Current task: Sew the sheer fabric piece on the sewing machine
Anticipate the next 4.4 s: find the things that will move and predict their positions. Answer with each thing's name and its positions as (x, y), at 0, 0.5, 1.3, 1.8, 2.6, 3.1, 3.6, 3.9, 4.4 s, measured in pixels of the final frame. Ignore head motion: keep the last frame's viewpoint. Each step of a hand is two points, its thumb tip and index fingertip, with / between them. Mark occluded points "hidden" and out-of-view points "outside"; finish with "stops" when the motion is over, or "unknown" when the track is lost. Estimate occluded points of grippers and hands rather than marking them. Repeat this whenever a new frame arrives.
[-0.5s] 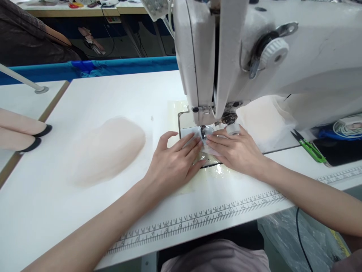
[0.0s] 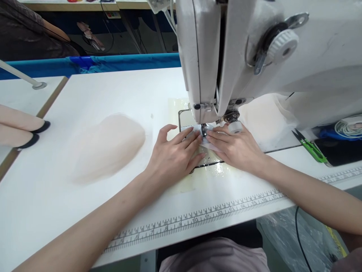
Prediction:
sheer white fabric piece: (203, 141) (204, 140) (204, 145) (204, 149) (205, 143) stops
left hand: (203, 151)/(206, 139) (203, 150)/(204, 137) (186, 140)/(188, 125) (195, 149)/(201, 138) (212, 162)/(207, 142) (211, 160)/(206, 140) (203, 158)/(206, 144) (205, 144)/(206, 138) (204, 138)/(204, 137)
right hand: (213, 145)/(208, 138) (212, 144)/(207, 139) (228, 138)/(218, 137) (222, 149)/(209, 150) (222, 146)/(210, 143) (220, 145)/(210, 142) (215, 142)/(209, 149) (210, 135)/(207, 135) (210, 134)/(208, 135)

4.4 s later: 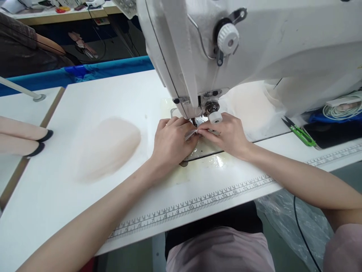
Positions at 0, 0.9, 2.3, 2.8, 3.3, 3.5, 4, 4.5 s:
sheer white fabric piece: (196, 136) (194, 137) (193, 135) (192, 133) (193, 133) (192, 135) (190, 134) (190, 128)
left hand: (195, 133)/(196, 132) (197, 133)/(195, 132) (191, 153)/(201, 143) (191, 151)/(200, 141) (191, 144)/(198, 136) (192, 150)/(198, 142) (193, 153)/(196, 144) (192, 144)/(193, 133)
right hand: (199, 128)/(199, 130) (198, 129)/(199, 132) (204, 148)/(200, 147) (204, 147)/(200, 146) (204, 140)/(200, 138) (211, 134)/(199, 133) (212, 134)/(201, 138) (214, 130)/(200, 130)

